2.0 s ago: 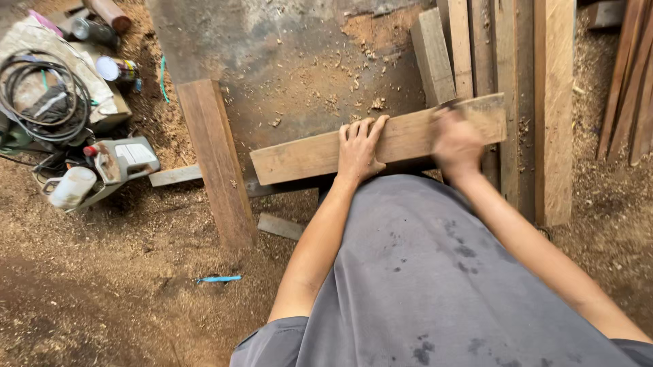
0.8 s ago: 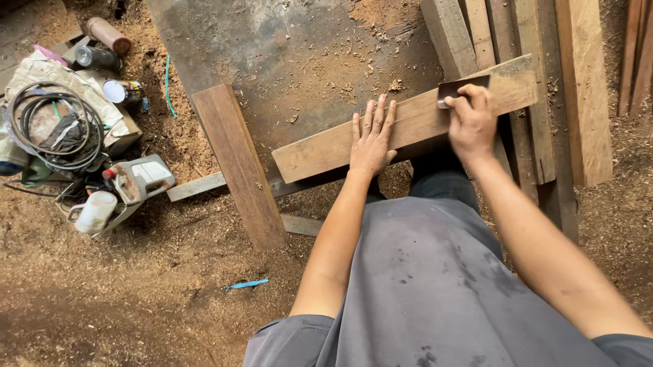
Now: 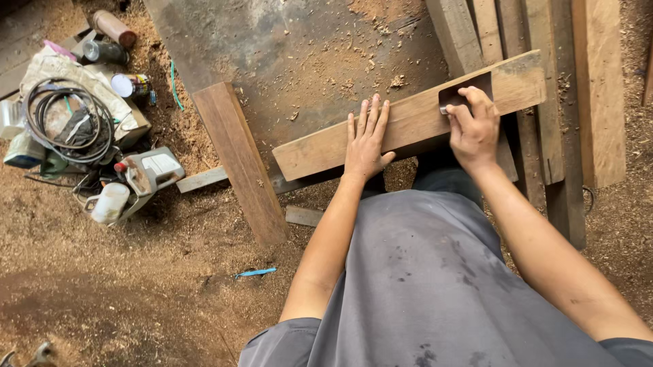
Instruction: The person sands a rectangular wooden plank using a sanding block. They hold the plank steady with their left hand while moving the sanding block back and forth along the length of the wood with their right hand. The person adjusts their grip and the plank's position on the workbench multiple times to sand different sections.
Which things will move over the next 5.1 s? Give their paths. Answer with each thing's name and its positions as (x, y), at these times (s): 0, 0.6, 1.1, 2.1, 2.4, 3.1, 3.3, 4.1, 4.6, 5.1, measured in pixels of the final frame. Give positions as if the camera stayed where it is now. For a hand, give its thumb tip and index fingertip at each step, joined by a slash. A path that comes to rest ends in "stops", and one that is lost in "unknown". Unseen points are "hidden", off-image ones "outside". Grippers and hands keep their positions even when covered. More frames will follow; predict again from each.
light brown wooden plank: (410, 121) (421, 114) (424, 113) (430, 103) (429, 104) (419, 73) (428, 74) (430, 116) (433, 116) (430, 125)
dark piece of sandpaper: (464, 94) (401, 129) (416, 101) (372, 129) (393, 106) (389, 70) (381, 86) (427, 118) (428, 117) (422, 125)
left hand: (392, 158)/(386, 103) (376, 157)/(371, 107) (374, 157)/(361, 110) (362, 150)/(349, 108) (368, 154)/(352, 110) (366, 110)/(349, 92) (374, 117)/(360, 83) (408, 142)/(400, 115) (390, 146)/(392, 118) (391, 151)/(393, 123)
right hand: (447, 118)/(447, 116) (407, 152)/(398, 150) (419, 121)/(410, 119) (374, 158)/(367, 155) (394, 123)/(389, 125) (391, 85)/(382, 63) (379, 109)/(370, 86) (428, 137)/(418, 90) (427, 139)/(416, 100) (421, 149)/(407, 106)

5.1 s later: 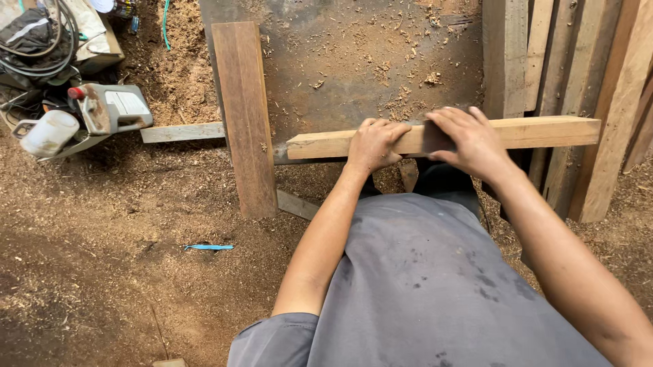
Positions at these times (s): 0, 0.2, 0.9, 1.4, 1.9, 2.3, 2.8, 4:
light brown wooden plank: (442, 138) (442, 136) (444, 136) (459, 135) (453, 129) (455, 129) (455, 130) (461, 132)
dark piece of sandpaper: (439, 135) (445, 132) (443, 136) (460, 140) (459, 133) (466, 129) (481, 130) (392, 139)
left hand: (396, 154)/(407, 126) (395, 154)/(405, 127) (399, 151)/(408, 124) (431, 140)/(438, 119) (432, 105)/(424, 110) (431, 106)/(425, 111) (431, 107)/(424, 112) (373, 160)/(375, 115)
right hand: (431, 158)/(430, 113) (439, 157)/(436, 113) (433, 158)/(437, 117) (456, 160)/(456, 122) (457, 157)/(456, 114) (461, 149)/(463, 106) (480, 149)/(477, 109) (396, 152)/(386, 121)

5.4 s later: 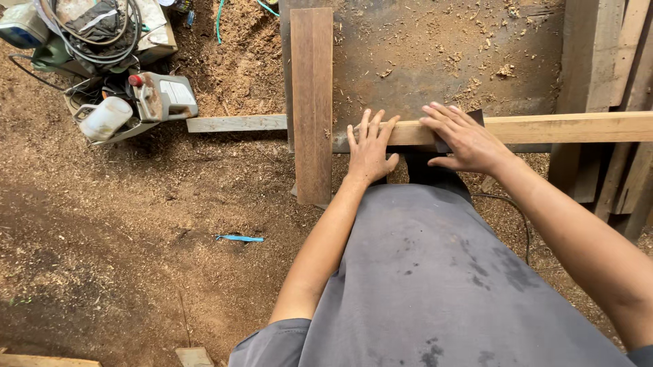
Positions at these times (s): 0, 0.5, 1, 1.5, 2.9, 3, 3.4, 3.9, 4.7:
light brown wooden plank: (507, 129) (509, 128) (508, 135) (503, 134) (518, 128) (524, 118) (516, 122) (525, 114) (519, 113)
dark piece of sandpaper: (459, 127) (419, 127) (468, 131) (499, 123) (583, 122) (598, 111) (616, 114) (652, 95) (603, 94)
left hand: (392, 158)/(395, 118) (376, 152)/(390, 118) (374, 151)/(385, 114) (368, 149)/(381, 110) (509, 141)/(526, 102) (505, 141)/(520, 107) (507, 137)/(502, 114) (515, 132)/(508, 107) (511, 127)/(501, 101)
right hand: (428, 165)/(423, 116) (389, 141)/(394, 115) (439, 128)/(446, 118) (459, 119)/(464, 111) (565, 134)/(557, 126) (580, 132)/(576, 124) (595, 112)/(601, 114) (620, 106)/(624, 99) (586, 112)/(592, 110)

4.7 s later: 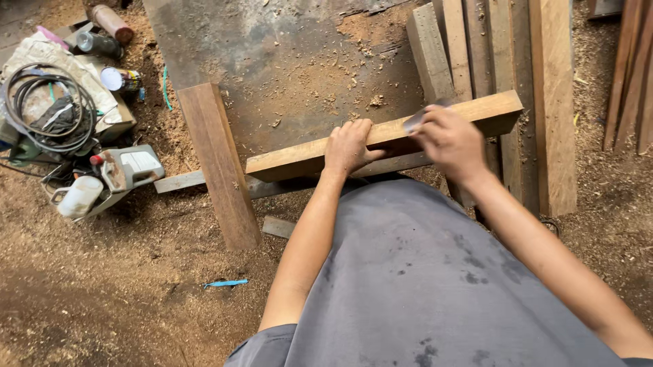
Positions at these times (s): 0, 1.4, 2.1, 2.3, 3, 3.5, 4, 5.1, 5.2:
light brown wooden plank: (386, 139) (385, 140) (383, 139) (383, 139) (381, 140) (379, 139) (383, 137) (383, 150) (380, 151)
dark piece of sandpaper: (423, 117) (475, 119) (465, 142) (470, 119) (457, 130) (459, 118) (494, 108) (448, 135) (453, 131)
left hand: (383, 152)/(367, 132) (389, 155)/(364, 137) (385, 154)/(365, 137) (380, 154)/(365, 134) (379, 156)/(362, 136) (378, 155)/(362, 134) (383, 152)/(364, 135) (367, 167)/(373, 139) (369, 171)/(375, 138)
right hand: (415, 135)/(421, 132) (473, 112)/(465, 123) (452, 155)/(452, 155) (451, 139)/(453, 137) (446, 156)/(445, 113) (446, 139)/(445, 106) (446, 143)/(444, 102) (450, 146)/(440, 138) (452, 143)/(446, 139)

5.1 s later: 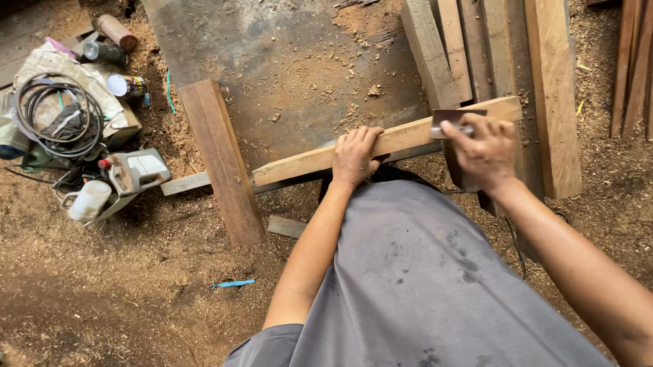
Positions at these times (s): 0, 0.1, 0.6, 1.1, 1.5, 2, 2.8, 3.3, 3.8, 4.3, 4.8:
light brown wooden plank: (389, 141) (386, 142) (395, 136) (387, 144) (390, 146) (390, 138) (393, 142) (405, 129) (405, 127) (398, 128) (398, 130)
dark piece of sandpaper: (455, 123) (461, 119) (391, 131) (337, 156) (326, 160) (332, 152) (286, 163) (284, 161) (319, 148) (307, 154) (309, 151)
left hand: (373, 158)/(378, 130) (375, 163)/(380, 129) (353, 177)/(338, 136) (318, 187)/(290, 154) (303, 184)/(279, 154) (297, 178)/(280, 149) (294, 170)/(283, 149) (295, 167)/(285, 144) stops
right hand: (458, 135)/(448, 127) (460, 131)/(454, 127) (396, 143)/(391, 140) (341, 167)/(339, 163) (333, 169)/(331, 166) (340, 164)/(337, 160) (299, 168)/(295, 165) (297, 170)/(293, 166) (324, 166)/(321, 156) (313, 171)/(294, 141) (313, 168)/(308, 154)

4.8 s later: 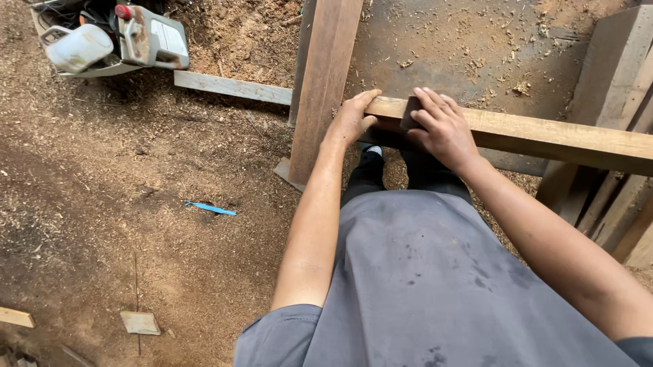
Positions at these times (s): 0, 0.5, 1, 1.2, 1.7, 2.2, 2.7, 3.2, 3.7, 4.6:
light brown wooden plank: (522, 133) (526, 141) (537, 146) (535, 144) (530, 139) (533, 135) (525, 126) (535, 131) (530, 146) (515, 142)
dark piece of sandpaper: (415, 113) (448, 127) (434, 129) (459, 134) (464, 132) (484, 129) (411, 104) (392, 114) (454, 137) (549, 148)
left hand: (373, 122)/(378, 89) (367, 132)/(371, 100) (396, 147)/(406, 97) (391, 141)/(409, 110) (389, 131)/(404, 110) (393, 130)/(404, 105) (383, 122)/(391, 90) (379, 116)/(383, 94) (386, 142)/(396, 101) (484, 146)/(480, 112)
right hand: (409, 133)/(413, 116) (443, 147)/(452, 142) (426, 148)/(430, 108) (448, 156)/(460, 108) (455, 150)/(460, 110) (476, 144)/(482, 105) (403, 127)/(402, 104) (395, 134)/(394, 108) (447, 157)/(454, 136) (539, 165)/(550, 128)

